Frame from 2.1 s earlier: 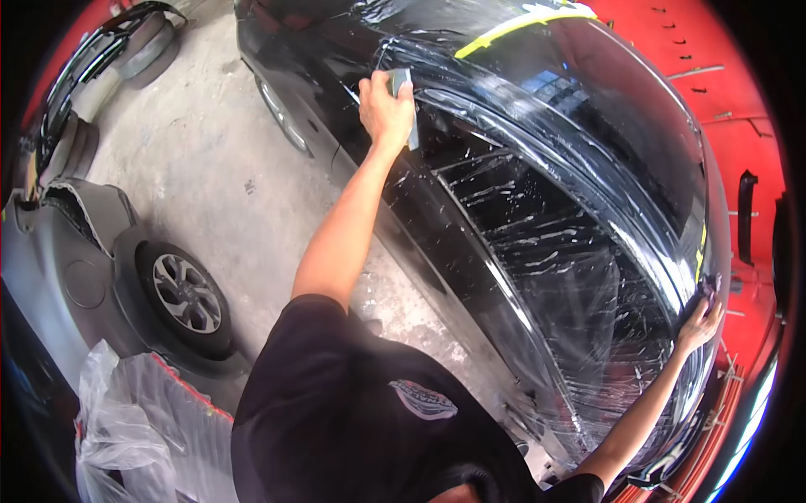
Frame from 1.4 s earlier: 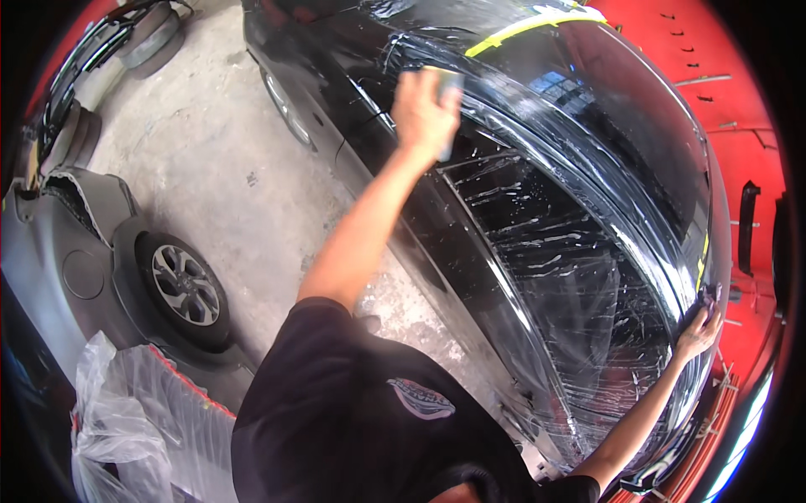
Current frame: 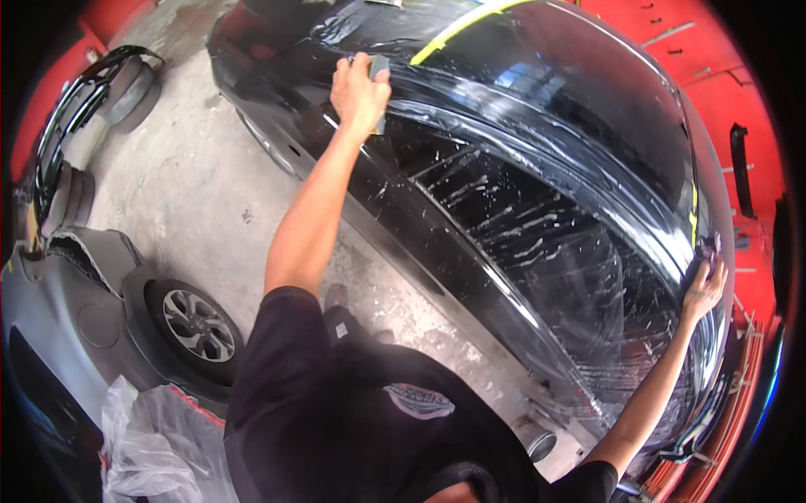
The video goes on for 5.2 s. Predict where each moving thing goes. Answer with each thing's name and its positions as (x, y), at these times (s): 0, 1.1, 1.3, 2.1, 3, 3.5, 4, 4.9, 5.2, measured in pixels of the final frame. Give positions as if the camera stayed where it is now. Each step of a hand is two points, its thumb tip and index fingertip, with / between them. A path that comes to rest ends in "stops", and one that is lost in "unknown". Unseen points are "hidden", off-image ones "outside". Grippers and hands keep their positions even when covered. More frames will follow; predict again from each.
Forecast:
sanding block wrapped in gray and yellow sandpaper: (377, 91) (382, 142) (258, 227) (265, 261) (289, 296) (277, 312) (257, 352) (283, 277) (277, 302)
purple cloth: (712, 251) (710, 275) (701, 278) (607, 150) (697, 396) (681, 251) (488, 103) (632, 215) (698, 326)
left hand: (384, 73)/(372, 66) (398, 130)/(393, 109) (260, 206)/(249, 198) (276, 242)/(268, 238) (297, 275)/(287, 275) (280, 293)/(271, 295) (255, 331)/(252, 333) (291, 257)/(284, 259) (285, 285)/(277, 288)
right hand: (707, 264)/(716, 256) (711, 285)/(716, 278) (696, 277)/(707, 266) (572, 184)/(602, 157) (698, 389)/(702, 392) (648, 253)/(675, 249) (468, 139)/(480, 111) (599, 231)/(638, 220) (690, 323)/(701, 323)

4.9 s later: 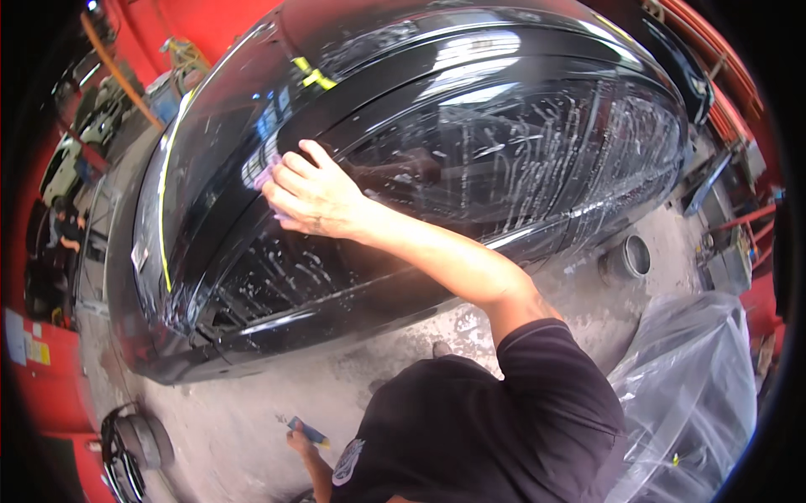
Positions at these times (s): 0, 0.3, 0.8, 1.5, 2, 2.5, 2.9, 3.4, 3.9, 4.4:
sanding block wrapped in gray and yellow sandpaper: (309, 433) (327, 447) (337, 437) (372, 476) (340, 478) (249, 396) (176, 315) (197, 307) (205, 302) (215, 320)
purple cloth: (272, 184) (468, 71) (615, 62) (234, 228) (209, 315) (195, 292) (202, 264) (206, 269) (193, 251) (273, 309)
left hand: (296, 419)/(297, 424) (316, 435)/(317, 440) (324, 423)/(324, 430) (354, 471)/(356, 475) (323, 472)/(329, 478) (240, 388)/(236, 390) (175, 308)/(165, 314) (190, 299)/(177, 304) (187, 294)/(180, 301) (192, 331)/(195, 324)
right hand: (288, 219)/(266, 187) (460, 85)/(463, 66) (609, 57)/(615, 54) (246, 253)/(229, 243) (212, 335)/(205, 332) (200, 282)/(176, 282) (207, 253)/(182, 242) (211, 260)/(185, 249) (198, 244)/(176, 239) (252, 308)/(238, 297)

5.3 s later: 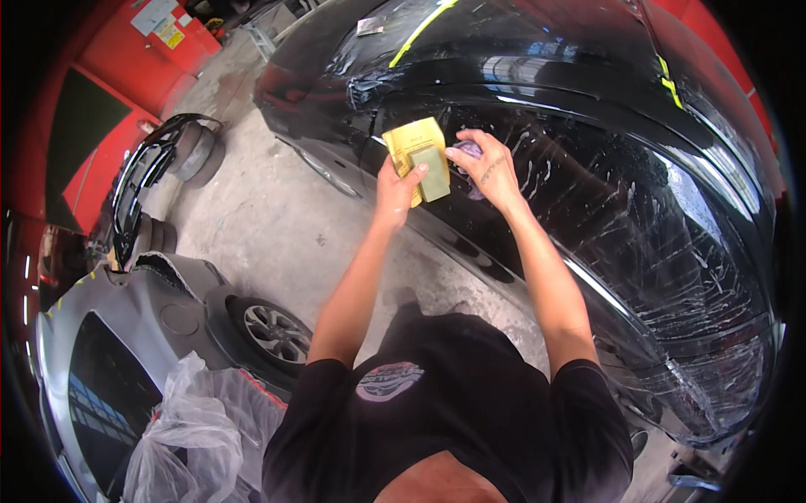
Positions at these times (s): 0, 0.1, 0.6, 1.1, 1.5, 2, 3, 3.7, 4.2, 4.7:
sanding block wrapped in gray and yellow sandpaper: (422, 165) (415, 163) (430, 166) (442, 166) (438, 175) (434, 189) (440, 181) (434, 181) (416, 164) (361, 143)
purple cloth: (469, 158) (462, 169) (468, 183) (468, 170) (457, 185) (477, 212) (460, 199) (445, 204) (428, 194) (360, 172)
left hand: (427, 166)/(417, 148) (423, 162)/(411, 146) (414, 158)/(414, 145) (433, 162)/(439, 152) (445, 172)/(442, 160) (419, 174)/(429, 164) (429, 182)/(428, 175) (429, 187)/(424, 188) (391, 160)/(413, 155) (356, 160)/(361, 154)
right hand: (450, 152)/(461, 141) (446, 172)/(455, 163) (447, 184)/(456, 156) (447, 178)/(461, 149) (446, 188)/(455, 157) (453, 185)/(446, 177) (442, 195)/(449, 178) (430, 198)/(442, 180) (422, 158)/(417, 152) (360, 139)/(366, 130)

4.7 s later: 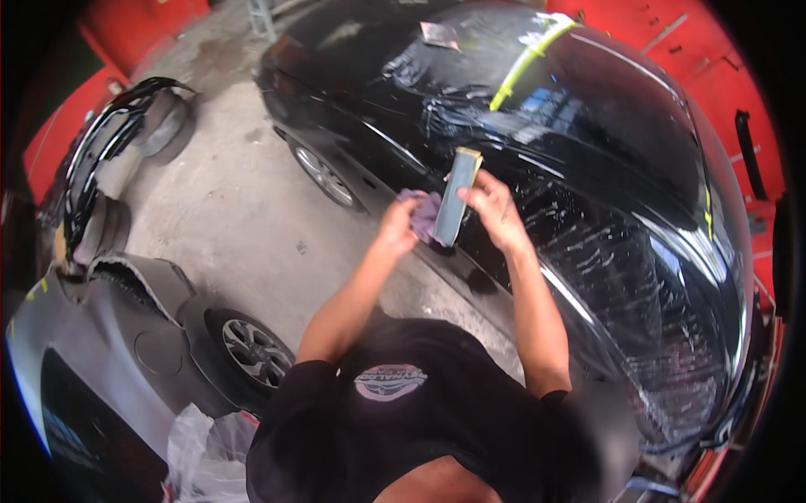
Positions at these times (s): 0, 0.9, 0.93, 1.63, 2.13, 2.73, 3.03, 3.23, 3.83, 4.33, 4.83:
sanding block wrapped in gray and yellow sandpaper: (457, 196) (547, 142) (545, 141) (499, 128) (473, 111) (492, 119) (472, 111) (463, 107) (490, 143) (461, 142) (474, 148)
purple cloth: (422, 214) (434, 105) (433, 105) (438, 105) (434, 106) (429, 106) (427, 107) (431, 104) (431, 105) (425, 101) (425, 102)
left hand: (420, 200)/(425, 193) (430, 113)/(438, 94) (428, 112)/(436, 93) (439, 113)/(439, 95) (428, 113)/(431, 93) (427, 116)/(428, 95) (427, 116)/(428, 95) (428, 116)/(430, 94) (431, 116)/(429, 98) (426, 111)/(424, 96) (424, 111)/(422, 97)
right hand: (463, 194)/(459, 179) (547, 154)/(536, 118) (546, 153)/(535, 118) (502, 143)/(476, 118) (482, 127)/(453, 104) (489, 129)/(464, 110) (477, 124)/(451, 107) (469, 120)/(441, 101) (492, 158)/(460, 135) (474, 161)/(442, 138) (479, 164)/(450, 144)

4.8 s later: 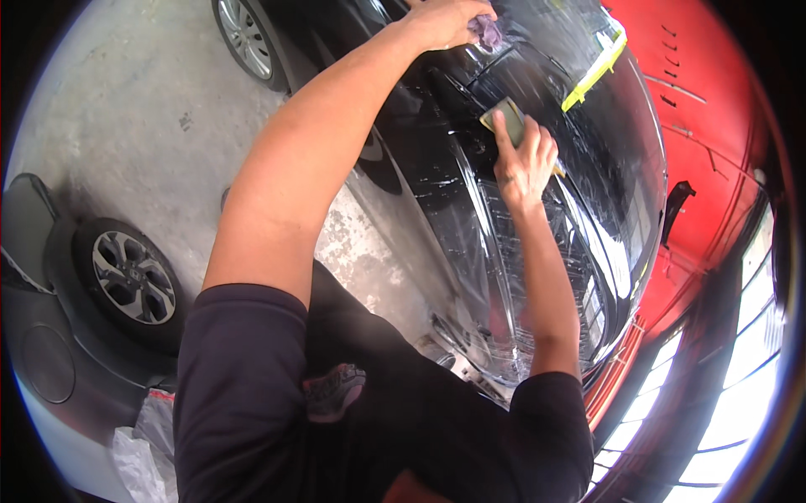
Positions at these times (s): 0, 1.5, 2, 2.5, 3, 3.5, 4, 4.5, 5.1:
sanding block wrapped in gray and yellow sandpaper: (514, 130) (540, 144) (496, 105) (520, 120) (556, 161) (531, 122) (517, 93) (542, 129) (535, 73)
right hand: (503, 144)/(491, 109) (521, 154)/(516, 117) (487, 124)/(476, 86) (510, 142)/(500, 106) (538, 166)/(539, 132) (522, 138)/(519, 101) (509, 120)/(500, 78) (530, 135)/(521, 97) (520, 90)/(517, 59)

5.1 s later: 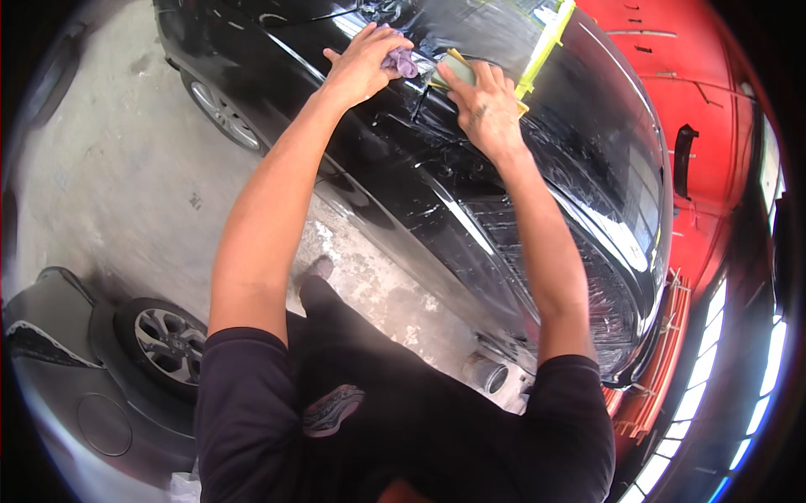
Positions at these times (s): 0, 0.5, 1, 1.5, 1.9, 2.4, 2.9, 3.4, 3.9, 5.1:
sanding block wrapped in gray and yellow sandpaper: (467, 78) (505, 108) (508, 112) (470, 75) (467, 74) (494, 104) (474, 83) (451, 70) (463, 88) (618, 213)
purple cloth: (401, 62) (396, 61) (404, 64) (401, 62) (399, 64) (397, 63) (402, 64) (395, 63) (386, 61) (370, 55)
left hand: (395, 72)/(407, 45) (390, 74)/(405, 46) (392, 75)/(410, 48) (392, 75)/(407, 49) (391, 76)/(408, 50) (390, 74)/(407, 50) (383, 73)/(409, 49) (381, 71)/(403, 45) (376, 70)/(395, 43) (368, 65)/(386, 39)
right hand: (460, 100)/(445, 72) (495, 124)/(479, 94) (492, 123)/(478, 95) (468, 103)/(450, 71) (463, 98)/(445, 71) (482, 119)/(464, 91) (465, 101)/(449, 75) (453, 98)/(431, 67) (462, 113)/(447, 80) (598, 211)/(608, 189)

